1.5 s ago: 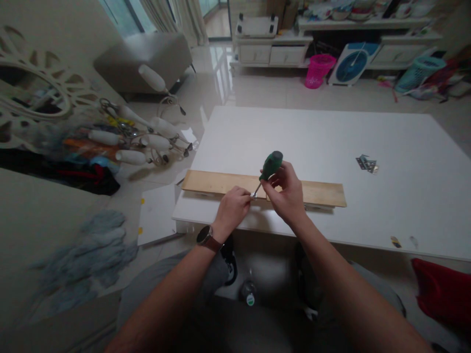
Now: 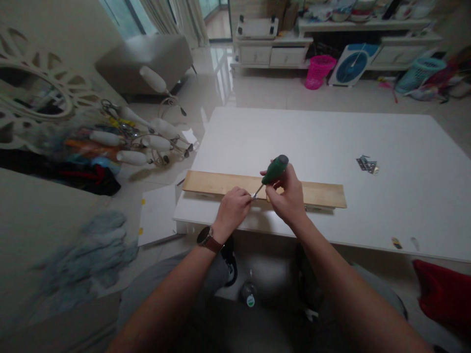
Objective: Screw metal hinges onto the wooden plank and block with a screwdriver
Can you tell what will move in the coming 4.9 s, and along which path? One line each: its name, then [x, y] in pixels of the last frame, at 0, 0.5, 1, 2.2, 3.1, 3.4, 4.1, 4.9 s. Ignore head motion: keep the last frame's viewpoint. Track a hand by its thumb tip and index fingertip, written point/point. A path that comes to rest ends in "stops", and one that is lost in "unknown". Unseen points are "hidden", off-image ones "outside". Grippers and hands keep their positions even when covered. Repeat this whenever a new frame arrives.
right hand: [267, 187]/[268, 167] [265, 185]/[268, 169] [263, 184]/[268, 171] [263, 182]/[265, 170] [261, 183]/[266, 167] stops

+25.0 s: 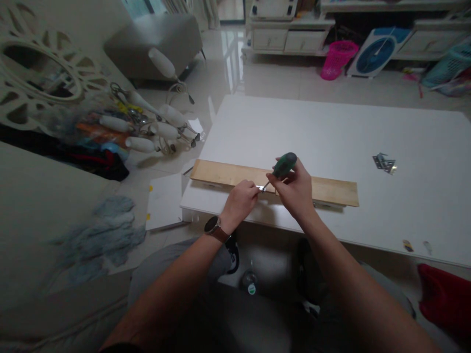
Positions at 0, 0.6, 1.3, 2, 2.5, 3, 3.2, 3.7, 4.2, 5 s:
green-handled screwdriver: [282, 168] [283, 168] [283, 167] [283, 167] [277, 165] [281, 165] [277, 164] [281, 165] [274, 163] [293, 159]
right hand: [268, 176]/[274, 164] [268, 175]/[275, 167] [268, 175]/[274, 165] [268, 174]/[275, 167] [269, 177]/[273, 167] [268, 175]/[273, 168] [269, 175]/[273, 168] [269, 174]/[281, 169] [269, 177]/[273, 162] [280, 171]/[290, 159]

